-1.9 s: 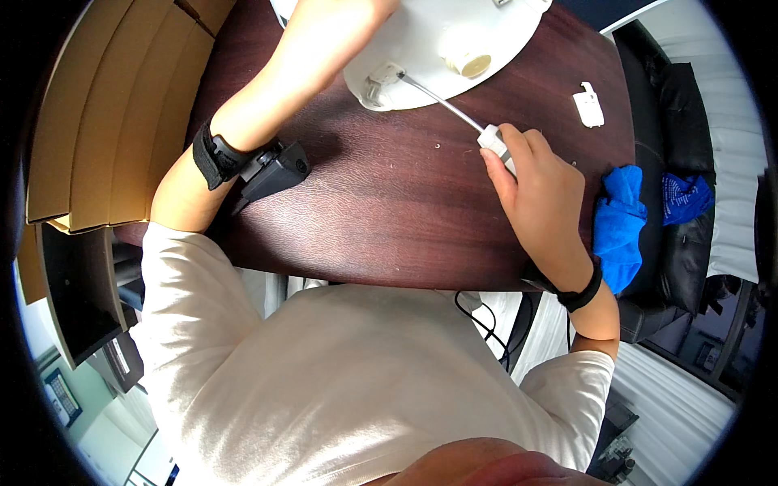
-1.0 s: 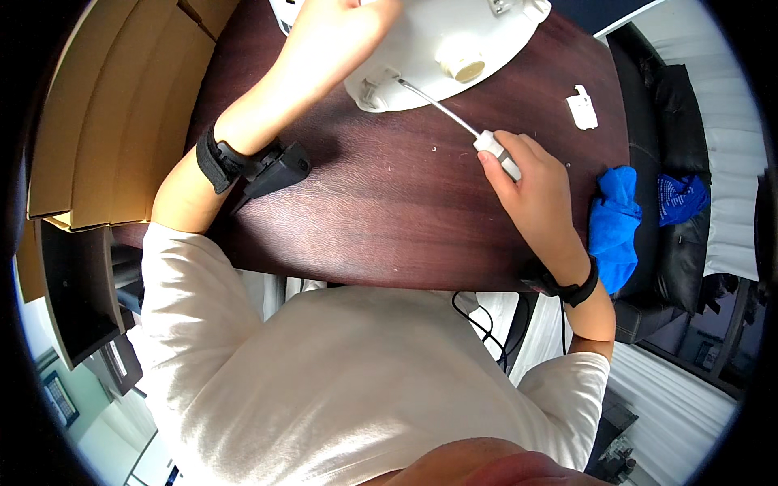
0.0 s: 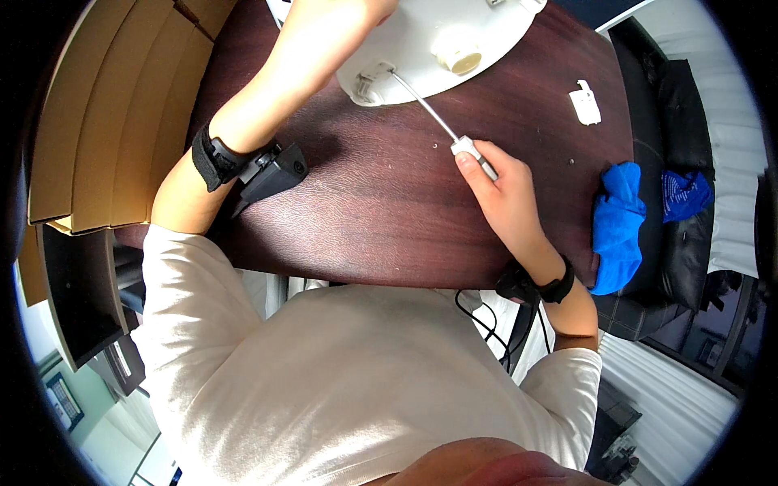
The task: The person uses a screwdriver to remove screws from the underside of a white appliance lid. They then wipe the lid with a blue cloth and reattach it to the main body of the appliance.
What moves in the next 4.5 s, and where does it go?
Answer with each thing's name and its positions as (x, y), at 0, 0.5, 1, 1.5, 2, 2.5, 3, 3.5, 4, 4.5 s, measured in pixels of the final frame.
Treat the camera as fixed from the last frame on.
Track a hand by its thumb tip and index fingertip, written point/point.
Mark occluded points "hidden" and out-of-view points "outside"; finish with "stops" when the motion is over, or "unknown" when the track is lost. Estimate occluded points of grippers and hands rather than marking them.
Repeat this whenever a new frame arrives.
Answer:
gray and white screwdriver: (463, 146) (472, 149) (479, 141) (474, 147) (483, 134) (460, 155) (483, 142) (483, 141) (486, 141) (483, 134)
left hand: (379, 9)/outside (378, 3)/outside outside outside (379, 3)/outside (381, 4)/outside stops
right hand: (459, 155)/(465, 163) (471, 158)/(474, 151) (476, 159)/(491, 139) (471, 162)/(482, 147) (477, 148)/(493, 133) (460, 163)/(447, 171) (480, 157)/(492, 142) (479, 160)/(498, 139) stops

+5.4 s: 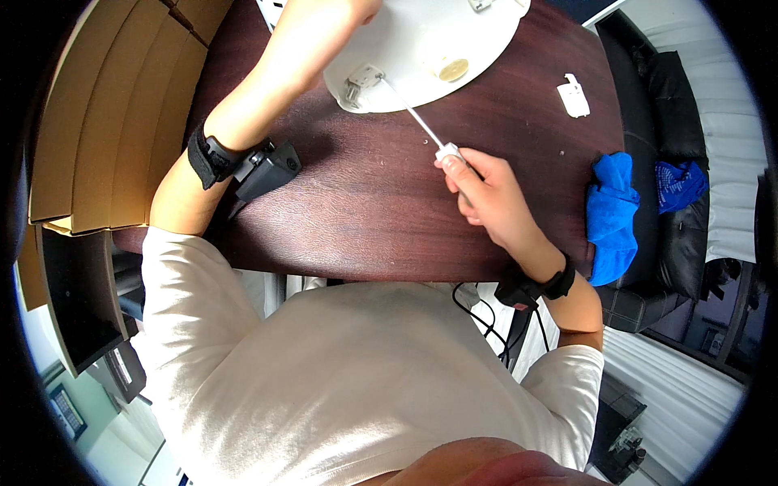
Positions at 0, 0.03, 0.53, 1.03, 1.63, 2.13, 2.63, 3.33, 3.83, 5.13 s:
gray and white screwdriver: (447, 153) (444, 154) (469, 149) (468, 140) (461, 142) (443, 162) (467, 146) (460, 147) (465, 153) (480, 126)
left hand: (368, 15)/outside (369, 17)/(387, 0) outside outside (365, 7)/outside (371, 9)/outside (376, 5)/outside (371, 6)/outside (375, 1)/outside (375, 9)/outside
right hand: (444, 159)/(436, 174) (442, 161)/(431, 174) (465, 163)/(479, 148) (465, 156)/(480, 140) (456, 155)/(471, 145) (445, 166)/(431, 184) (461, 162)/(477, 147) (452, 157)/(463, 168) (461, 165)/(472, 153) (476, 145)/(495, 125)

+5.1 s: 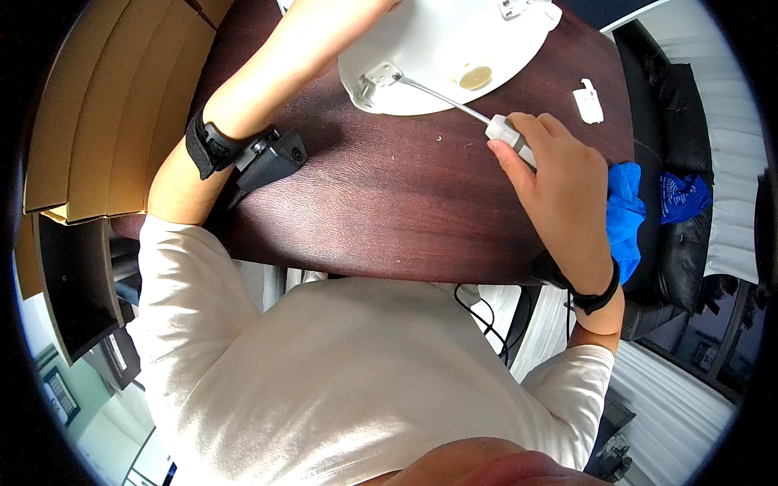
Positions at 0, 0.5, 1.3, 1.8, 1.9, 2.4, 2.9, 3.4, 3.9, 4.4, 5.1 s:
gray and white screwdriver: (497, 126) (481, 150) (478, 151) (481, 157) (487, 148) (489, 142) (490, 142) (489, 135) (467, 150) (490, 155) (504, 162)
left hand: outside (404, 1)/outside (400, 2)/outside outside outside outside outside (397, 1)/outside (400, 1)/outside outside outside
right hand: (492, 146)/(512, 127) (476, 163)/(486, 154) (474, 160)/(481, 167) (477, 169)/(480, 177) (484, 161)/(497, 152) (482, 161)/(501, 144) (484, 160)/(504, 143) (482, 153)/(507, 149) (465, 157)/(455, 168) (486, 169)/(492, 171) (499, 180)/(515, 160)

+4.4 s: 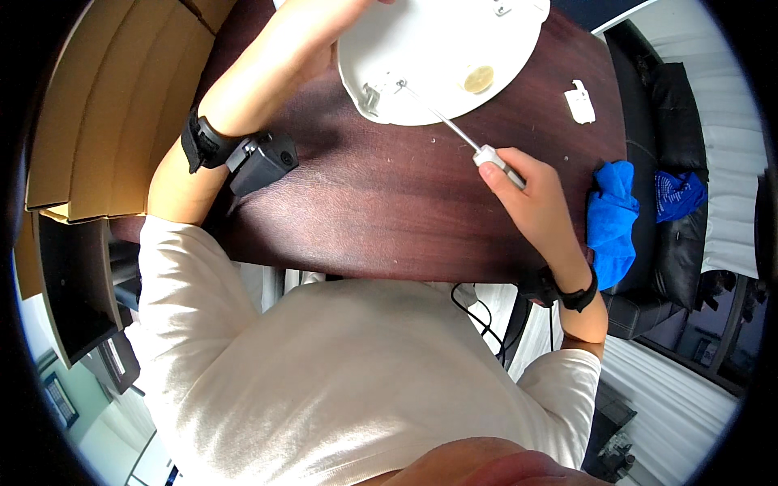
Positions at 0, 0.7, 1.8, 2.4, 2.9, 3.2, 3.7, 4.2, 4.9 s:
white round appliance lid: (440, 46) (436, 62) (438, 60) (439, 62) stops
gray and white screwdriver: (484, 156) (497, 162) (494, 166) (494, 167) (491, 162) (479, 176) (487, 170) (484, 176) (484, 190)
left hand: outside outside/(431, 2) outside outside outside outside outside outside outside
right hand: (480, 169)/(486, 171) (492, 180)/(508, 160) (489, 183)/(506, 166) (488, 183)/(505, 170) (484, 173)/(500, 167) (473, 187)/(478, 198) (478, 189)/(502, 175) (479, 184)/(485, 198) (481, 202)/(485, 191)

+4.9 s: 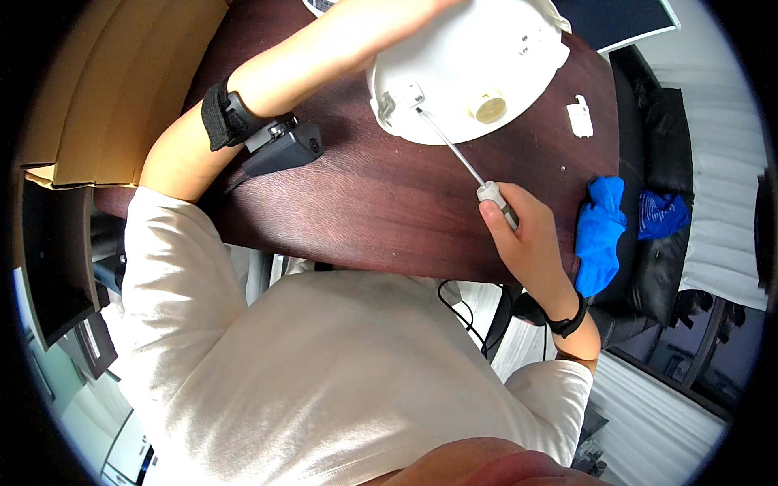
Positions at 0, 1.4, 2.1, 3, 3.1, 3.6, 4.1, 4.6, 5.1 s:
gray and white screwdriver: (487, 191) (467, 190) (491, 180) (462, 182) (471, 177) (478, 177) (454, 185) (479, 172) (486, 166)
left hand: outside/(483, 2) outside outside/(479, 3) outside outside/(479, 1) outside outside outside outside
right hand: (485, 202)/(488, 192) (472, 193)/(451, 212) (483, 190)/(496, 183) (461, 186)/(446, 202) (467, 184)/(465, 195) (474, 183)/(479, 189) (467, 179)/(435, 206) (476, 181)/(482, 183) (480, 176)/(492, 170)

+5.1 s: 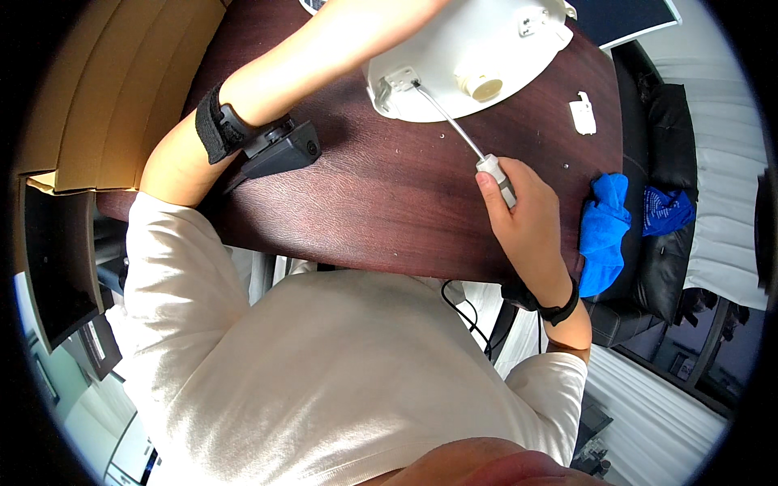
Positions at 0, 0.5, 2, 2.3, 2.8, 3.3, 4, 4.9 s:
white round appliance lid: (464, 52) (462, 54) (465, 54) (463, 55) (466, 54) (457, 65) (461, 84) (467, 89)
gray and white screwdriver: (487, 164) (490, 163) (493, 163) (492, 160) (464, 179) (529, 208) (553, 191) (553, 191)
small metal screw: (565, 165) (565, 165) (565, 165) (565, 165) (565, 165) (565, 165) (561, 164) (435, 118)
left hand: outside outside outside outside outside outside (445, 8)/(431, 20) (466, 11)/(476, 30)
right hand: (480, 174)/(494, 168) (478, 171)/(493, 169) (479, 176)/(502, 166) (478, 170)/(498, 169) (473, 170)/(443, 197) (522, 219)/(528, 212) (563, 167)/(568, 172) (434, 127)/(445, 124)

